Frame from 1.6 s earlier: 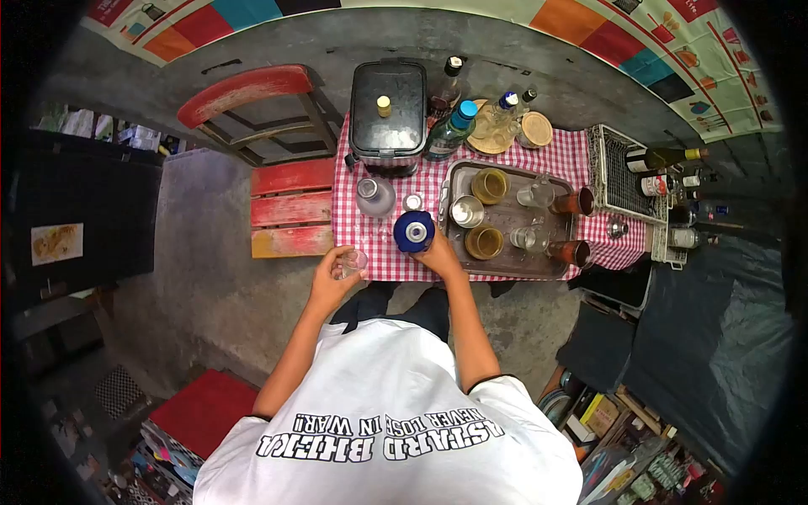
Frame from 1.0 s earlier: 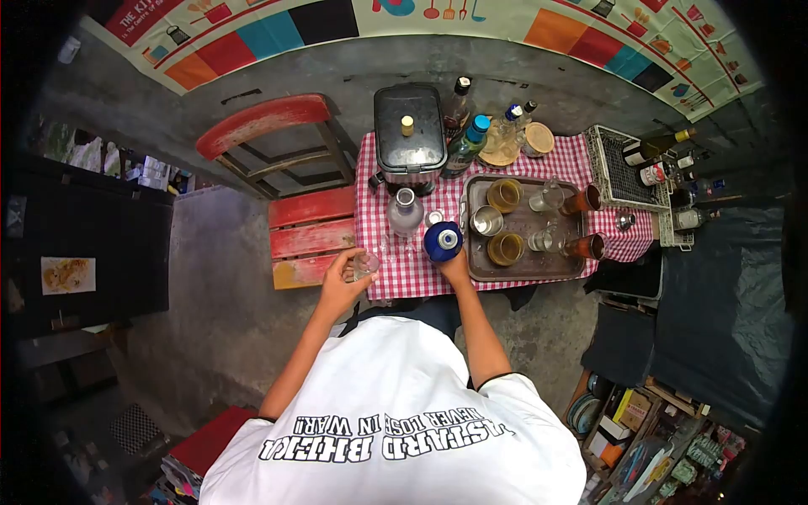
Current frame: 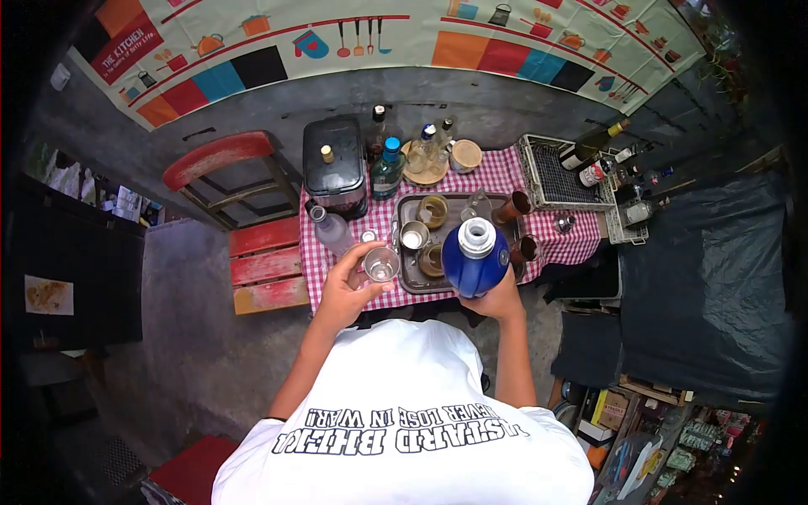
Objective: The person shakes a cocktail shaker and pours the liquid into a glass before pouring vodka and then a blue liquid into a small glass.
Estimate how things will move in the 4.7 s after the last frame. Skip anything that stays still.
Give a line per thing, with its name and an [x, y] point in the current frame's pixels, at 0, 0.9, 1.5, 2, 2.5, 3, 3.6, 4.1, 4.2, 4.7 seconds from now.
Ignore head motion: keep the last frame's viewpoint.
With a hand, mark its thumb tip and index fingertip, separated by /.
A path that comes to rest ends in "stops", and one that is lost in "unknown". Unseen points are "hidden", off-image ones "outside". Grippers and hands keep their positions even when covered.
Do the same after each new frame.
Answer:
blue liquor bottle: [476, 259] [530, 258] [533, 254] [525, 252] [506, 250] [494, 249] [482, 243] [469, 241] [467, 241] [458, 246]
small clear shot glass: [380, 264] [470, 266] [472, 268] [454, 263] [424, 261] [405, 254] [386, 246] [375, 243] [373, 242] [362, 246]
left hand: [392, 287]/[382, 244] [482, 290]/[470, 243] [484, 288]/[473, 245] [466, 283]/[455, 240] [436, 281]/[425, 236] [417, 277]/[408, 232] [401, 271]/[391, 223] [386, 267]/[378, 220] [384, 268]/[377, 220] unknown
right hand: [455, 293]/[471, 248] [555, 281]/[557, 241] [565, 279]/[563, 233] [560, 273]/[558, 228] [545, 270]/[545, 228] [536, 269]/[535, 225] [528, 265]/[524, 215] [516, 264]/[514, 217] [516, 267]/[513, 217] [506, 272]/[508, 226]

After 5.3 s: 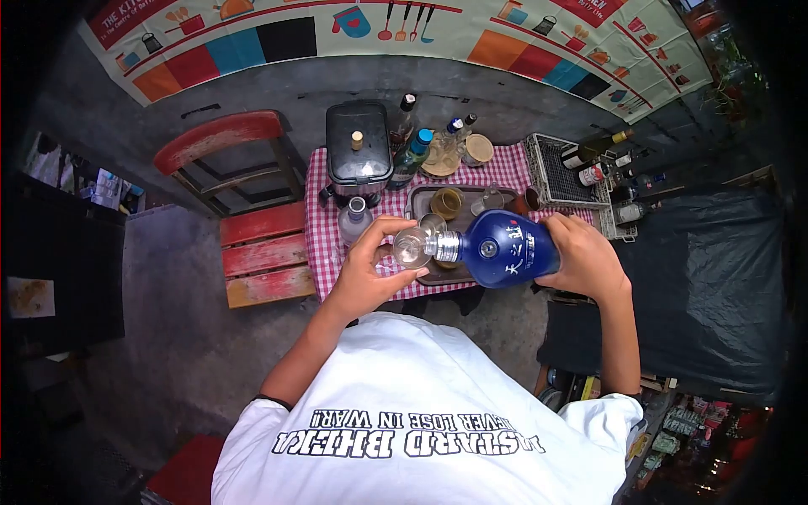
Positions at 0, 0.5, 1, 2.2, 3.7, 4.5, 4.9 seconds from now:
blue liquor bottle: [499, 249] [445, 267] [385, 261] [387, 251] stops
small clear shot glass: [412, 247] [375, 254] [318, 273] [307, 282] [430, 242] [441, 229] [420, 296]
left hand: [423, 274]/[416, 225] [386, 281]/[375, 231] [333, 294]/[316, 254] [325, 300]/[302, 264] [441, 244]/[423, 230] [449, 236]/[427, 216] [438, 300]/[406, 281]
right hand: [544, 276]/[550, 234] [462, 292]/[467, 248] [380, 290]/[387, 266] [389, 287]/[397, 260] [471, 302]/[469, 268] stops

